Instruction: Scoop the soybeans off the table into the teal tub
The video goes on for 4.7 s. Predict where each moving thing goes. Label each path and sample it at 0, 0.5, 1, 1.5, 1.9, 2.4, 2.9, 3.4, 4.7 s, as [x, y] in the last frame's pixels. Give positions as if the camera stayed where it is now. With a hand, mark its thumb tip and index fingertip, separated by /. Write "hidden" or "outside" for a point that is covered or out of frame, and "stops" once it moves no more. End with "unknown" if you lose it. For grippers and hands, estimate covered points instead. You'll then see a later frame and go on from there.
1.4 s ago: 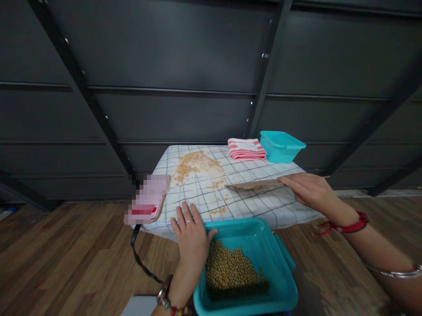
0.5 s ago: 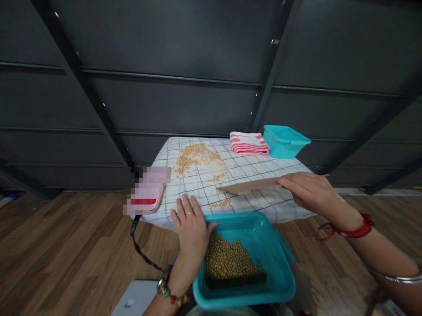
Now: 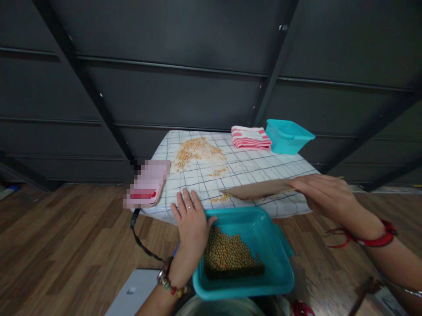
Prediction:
brown cardboard piece: [270, 188] [269, 193] [277, 210] [283, 209] [259, 192] [266, 203] [273, 199] [255, 191] [250, 182]
right hand: [307, 185]/[287, 185] [299, 194]/[280, 191] [308, 208]/[290, 204] [313, 205]/[297, 201] [286, 188]/[270, 188] [295, 196]/[279, 198] [302, 195]/[287, 193] [277, 198]/[266, 196] [265, 191]/[252, 189]

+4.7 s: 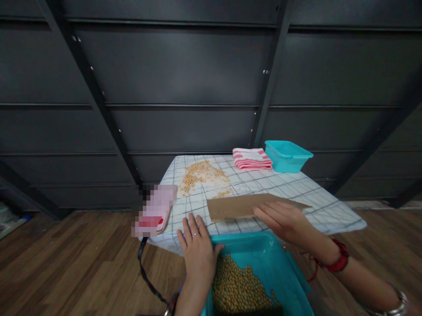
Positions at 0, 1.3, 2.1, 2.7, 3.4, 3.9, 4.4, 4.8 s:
brown cardboard piece: [252, 206] [237, 173] [234, 177] [229, 176] [232, 181] [236, 183] [240, 182] [241, 184]
right hand: [266, 214]/[255, 213] [255, 171]/[242, 170] [251, 174]/[239, 174] [244, 171]/[233, 170] [246, 180]/[235, 180] [254, 182]/[241, 183] [257, 178]/[245, 180] [259, 182]/[245, 182]

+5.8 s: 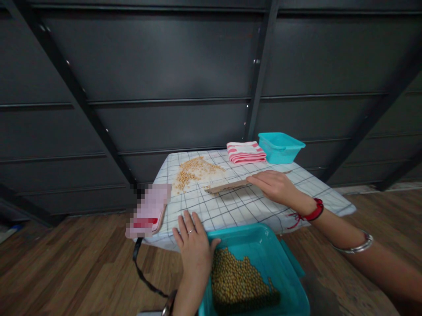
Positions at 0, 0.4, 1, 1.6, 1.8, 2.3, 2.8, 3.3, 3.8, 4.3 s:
brown cardboard piece: [241, 183] [243, 186] [244, 185] [248, 190] [250, 195] [254, 194] [256, 197] [256, 194] [259, 198] [261, 197]
right hand: [258, 181]/[245, 182] [264, 183]/[249, 185] [264, 182]/[252, 183] [269, 186]/[256, 189] [272, 191]/[258, 194] [278, 190]/[262, 192] [281, 193]/[263, 195] [283, 190]/[263, 192] [288, 192]/[267, 195] [289, 193]/[271, 196]

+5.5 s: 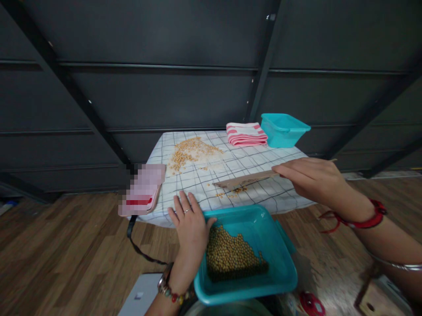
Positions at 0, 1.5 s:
brown cardboard piece: [262, 176] [249, 168]
right hand: [293, 170]/[273, 173] [276, 165]/[256, 166]

